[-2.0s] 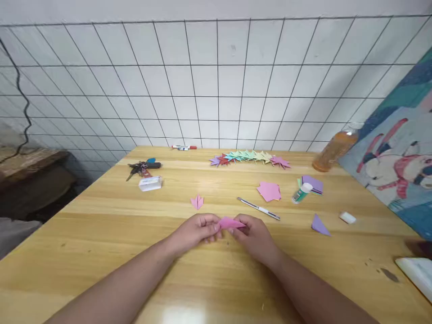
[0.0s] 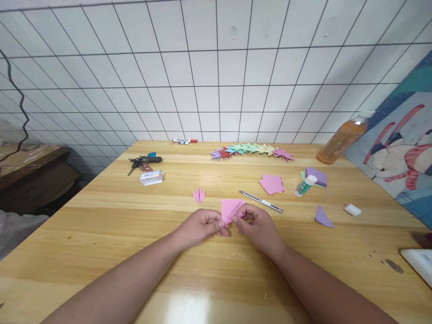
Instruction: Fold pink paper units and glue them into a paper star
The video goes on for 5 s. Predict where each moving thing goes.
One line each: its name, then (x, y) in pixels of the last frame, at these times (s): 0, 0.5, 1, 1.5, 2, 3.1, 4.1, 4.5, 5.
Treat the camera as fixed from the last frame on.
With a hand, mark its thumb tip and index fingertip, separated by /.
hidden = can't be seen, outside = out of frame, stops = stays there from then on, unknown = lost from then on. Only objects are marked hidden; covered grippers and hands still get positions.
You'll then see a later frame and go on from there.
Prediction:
pink origami paper: (232, 210) (230, 213) (231, 211) (228, 213) (230, 214) (240, 204) (231, 213) stops
right hand: (232, 218)/(236, 221) (233, 220)/(236, 224) (234, 218)/(237, 222) (232, 220)/(234, 220) (229, 220)/(229, 218) (239, 207)/(238, 207) (231, 215)/(229, 217) stops

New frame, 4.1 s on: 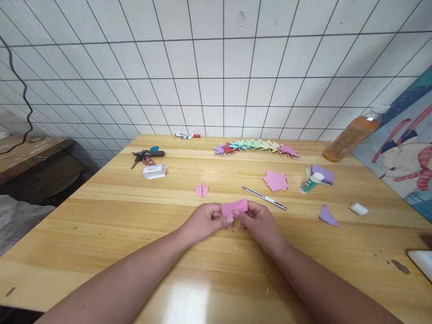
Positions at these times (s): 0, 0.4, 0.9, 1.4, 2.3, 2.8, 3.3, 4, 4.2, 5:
pink origami paper: (234, 208) (234, 209) (235, 207) (234, 210) (237, 212) (242, 206) (239, 207) (238, 212) (238, 213) (237, 221)
left hand: (236, 220)/(235, 220) (235, 217)/(232, 226) (234, 218)/(233, 221) (233, 219)/(231, 225) (230, 220)/(228, 226) (228, 215)/(226, 218) stops
right hand: (234, 210)/(232, 212) (233, 212)/(231, 212) (234, 211)/(232, 212) (231, 215)/(232, 215) (237, 214)/(237, 199) (243, 209)/(241, 198) (240, 210)/(240, 197) (234, 219)/(234, 212) (234, 217)/(234, 210) (243, 219)/(228, 215)

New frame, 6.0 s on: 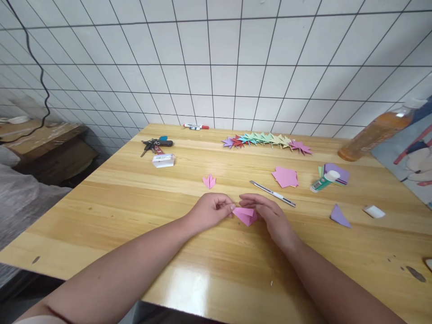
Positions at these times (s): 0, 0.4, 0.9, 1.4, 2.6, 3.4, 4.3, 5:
pink origami paper: (245, 215) (243, 217) (244, 211) (243, 211) (242, 219) (237, 205) (236, 223) (236, 222)
left hand: (236, 206)/(234, 214) (234, 209)/(234, 215) (235, 205)/(235, 211) (236, 208)/(237, 212) (236, 213)/(237, 215) (239, 203)/(242, 210) (238, 219)/(228, 228) (239, 220)/(226, 227)
right hand: (254, 207)/(241, 198) (243, 209)/(240, 215) (243, 208)/(241, 204) (243, 207)/(240, 207) (247, 212)/(246, 218) (243, 201)/(244, 207) (242, 205)/(238, 210) (245, 203)/(239, 206)

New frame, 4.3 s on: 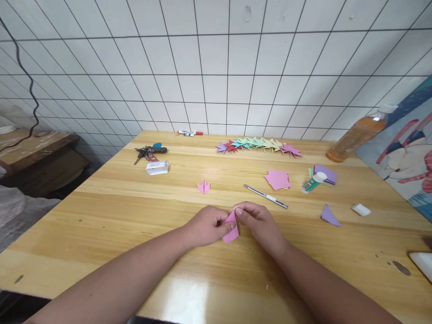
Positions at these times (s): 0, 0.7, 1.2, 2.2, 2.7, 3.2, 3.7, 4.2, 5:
pink origami paper: (231, 228) (230, 227) (231, 224) (230, 210) (232, 212) (238, 219) (239, 222) (240, 222) (235, 222)
left hand: (233, 224)/(224, 234) (233, 224)/(221, 233) (234, 222)/(228, 236) (231, 207)/(228, 218) (229, 210)/(225, 220) (236, 217)/(235, 229) (237, 221)/(236, 231) (240, 222)/(241, 227) (239, 224)/(235, 230)
right hand: (236, 210)/(232, 215) (239, 208)/(233, 211) (239, 207)/(238, 211) (234, 213)/(234, 218) (235, 213)/(238, 220) (238, 207)/(237, 212) (241, 204)/(239, 207) (242, 204)/(242, 211) (238, 207)/(237, 211)

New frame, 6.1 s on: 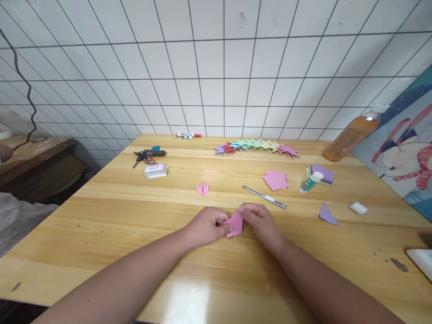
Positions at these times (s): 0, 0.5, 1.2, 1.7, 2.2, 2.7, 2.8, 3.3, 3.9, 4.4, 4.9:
pink origami paper: (234, 225) (234, 224) (230, 207) (229, 204) (231, 203) (231, 203) (231, 205) (231, 207) (232, 203) (231, 211) (232, 211)
left hand: (234, 228)/(232, 235) (234, 223)/(231, 228) (229, 208)/(232, 214) (230, 209)/(233, 216) (232, 212)/(236, 220) (233, 213)/(233, 219) (233, 213)/(233, 219) (233, 215)/(231, 221) (227, 205)/(227, 216) (234, 220)/(230, 226) (234, 219)/(229, 227)
right hand: (237, 209)/(237, 221) (238, 208)/(233, 210) (238, 221)/(231, 216) (240, 216)/(234, 215) (237, 211)/(236, 212) (232, 215)/(232, 207) (233, 213)/(234, 213) (233, 213)/(235, 217) (238, 206)/(243, 212) (234, 216)/(233, 216) (233, 214)/(236, 220)

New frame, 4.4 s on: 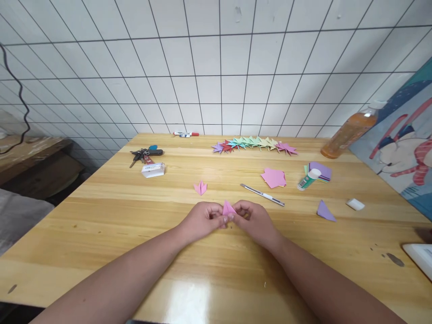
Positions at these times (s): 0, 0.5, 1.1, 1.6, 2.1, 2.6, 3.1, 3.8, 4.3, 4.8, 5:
left hand: (231, 218)/(227, 225) (231, 217)/(227, 226) (229, 217)/(226, 225) (228, 212)/(229, 216) (229, 213)/(229, 216) (227, 209)/(225, 214) (229, 211)/(229, 209) (224, 214)/(227, 214) (229, 215)/(230, 216) (230, 216)/(231, 223) (230, 215)/(228, 222)
right hand: (231, 214)/(231, 215) (231, 213)/(233, 218) (233, 209)/(235, 219) (236, 207)/(232, 213) (235, 213)/(230, 213) (239, 215)/(231, 197) (235, 213)/(227, 197) (237, 215)/(230, 197) (233, 217)/(232, 191) (234, 211)/(233, 197) (234, 217)/(231, 197)

